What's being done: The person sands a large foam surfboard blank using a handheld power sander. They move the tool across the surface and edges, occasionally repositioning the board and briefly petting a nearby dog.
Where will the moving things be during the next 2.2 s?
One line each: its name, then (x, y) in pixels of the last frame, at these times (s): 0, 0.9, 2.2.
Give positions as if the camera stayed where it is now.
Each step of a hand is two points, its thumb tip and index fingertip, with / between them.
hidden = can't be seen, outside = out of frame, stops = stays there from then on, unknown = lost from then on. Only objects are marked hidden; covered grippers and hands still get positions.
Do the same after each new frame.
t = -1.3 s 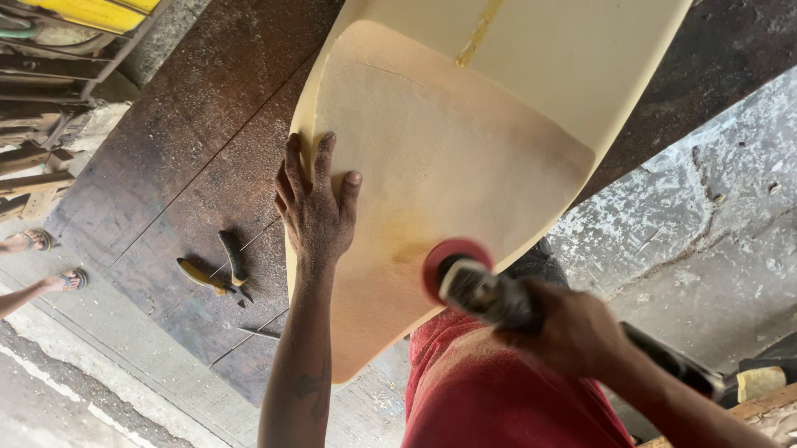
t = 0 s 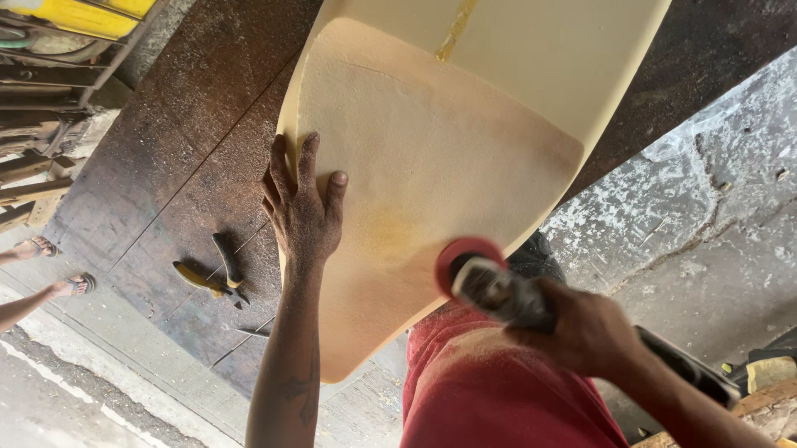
handheld power sander with red disc: (533, 306) (519, 274) (439, 317)
left hand: (342, 173)/(310, 137) (321, 180)/(308, 144) (297, 176)/(287, 139)
right hand: (510, 336)/(524, 293) (490, 306)/(506, 261) (412, 348)/(424, 306)

